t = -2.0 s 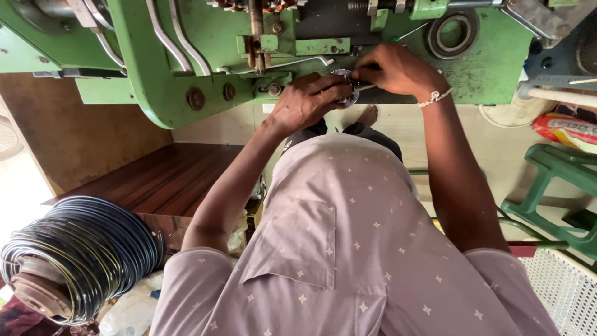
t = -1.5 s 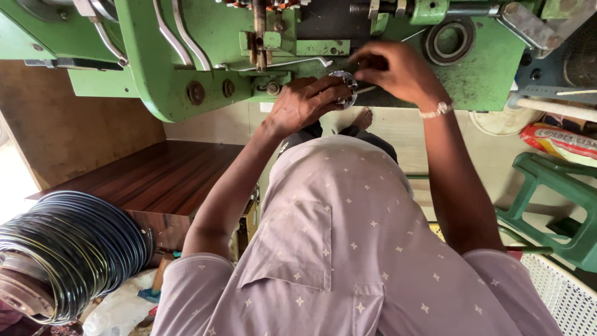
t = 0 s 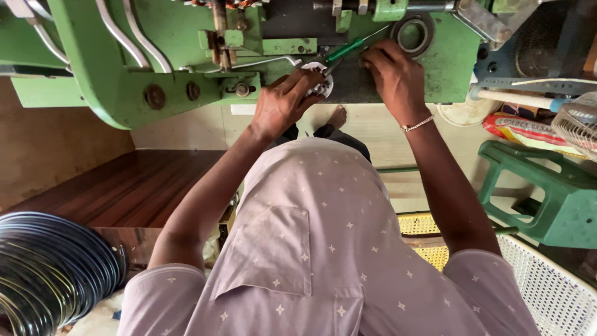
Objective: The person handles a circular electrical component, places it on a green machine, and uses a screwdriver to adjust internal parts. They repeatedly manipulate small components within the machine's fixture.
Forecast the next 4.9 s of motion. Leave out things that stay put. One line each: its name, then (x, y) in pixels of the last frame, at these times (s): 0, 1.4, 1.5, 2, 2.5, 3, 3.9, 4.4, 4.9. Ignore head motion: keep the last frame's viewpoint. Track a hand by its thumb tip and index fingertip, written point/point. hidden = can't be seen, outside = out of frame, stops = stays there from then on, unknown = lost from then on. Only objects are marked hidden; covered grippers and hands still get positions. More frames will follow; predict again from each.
green-handled screwdriver: (353, 47) (353, 47) (353, 47) (353, 47) (352, 60) (360, 57) (352, 112) (350, 112) (389, 97)
left hand: (322, 96)/(318, 78) (322, 96)/(316, 72) (320, 95)/(316, 72) (323, 97)/(317, 76) (320, 101)/(318, 81) (315, 99)/(320, 77) (312, 96)/(318, 74) (309, 96)/(316, 74) (302, 96)/(311, 74)
right hand: (367, 64)/(368, 57) (327, 95)/(332, 95) (328, 96)/(333, 96) (330, 95)/(332, 91) (356, 61)/(357, 48) (358, 62)/(368, 34) (345, 110)/(344, 102) (343, 109)/(341, 104) (379, 90)/(383, 83)

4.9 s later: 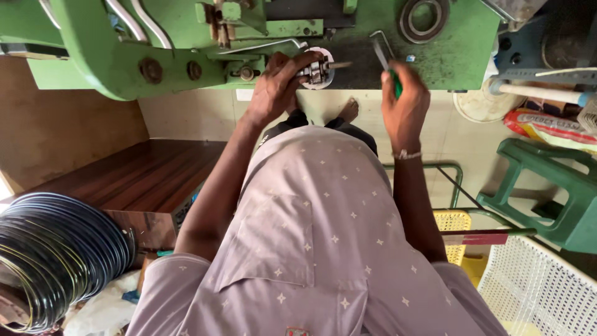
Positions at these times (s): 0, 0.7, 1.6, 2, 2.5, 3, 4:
round metal component with shaft: (317, 70) (305, 71) (302, 72) stops
green-handled screwdriver: (393, 77) (342, 35) stops
L-shaped hex key: (387, 44) (387, 44) (387, 44) (387, 44) (366, 55) (379, 77) (344, 78)
left hand: (304, 79)/(314, 56) (310, 86)/(303, 54) (308, 85)/(302, 56) (311, 89)/(308, 59) (310, 93)/(311, 62) (307, 94)/(310, 65) (312, 93)/(309, 62)
right hand: (384, 74)/(389, 66) (326, 73)/(324, 63) (342, 61)/(344, 49) (376, 63)/(376, 46) (377, 49)/(376, 45) (384, 78)/(383, 68) (352, 81)/(355, 76)

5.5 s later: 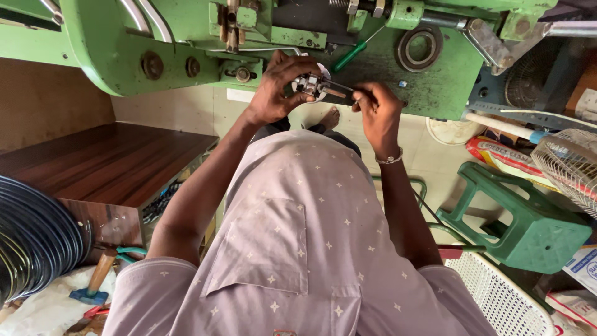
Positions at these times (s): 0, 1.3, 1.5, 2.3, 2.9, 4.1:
L-shaped hex key: (344, 88) (345, 100) (345, 101) (333, 106) (333, 100) (352, 74)
right hand: (354, 92)/(356, 87) (353, 102)/(356, 94) (350, 103)/(353, 92) (351, 101)/(352, 98) (358, 91)/(355, 104) (358, 87)/(359, 84)

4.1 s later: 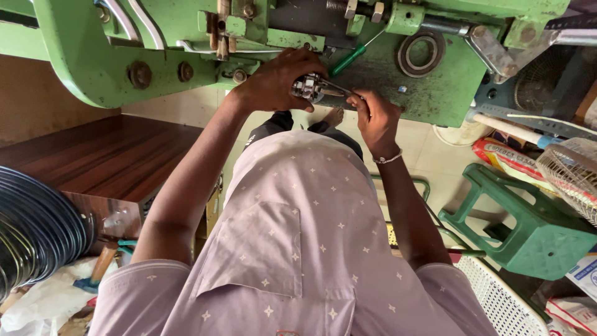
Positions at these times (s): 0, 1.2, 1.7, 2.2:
right hand: (355, 94)/(356, 90) (359, 75)/(361, 92) (354, 99)/(358, 84) (360, 95)/(353, 91)

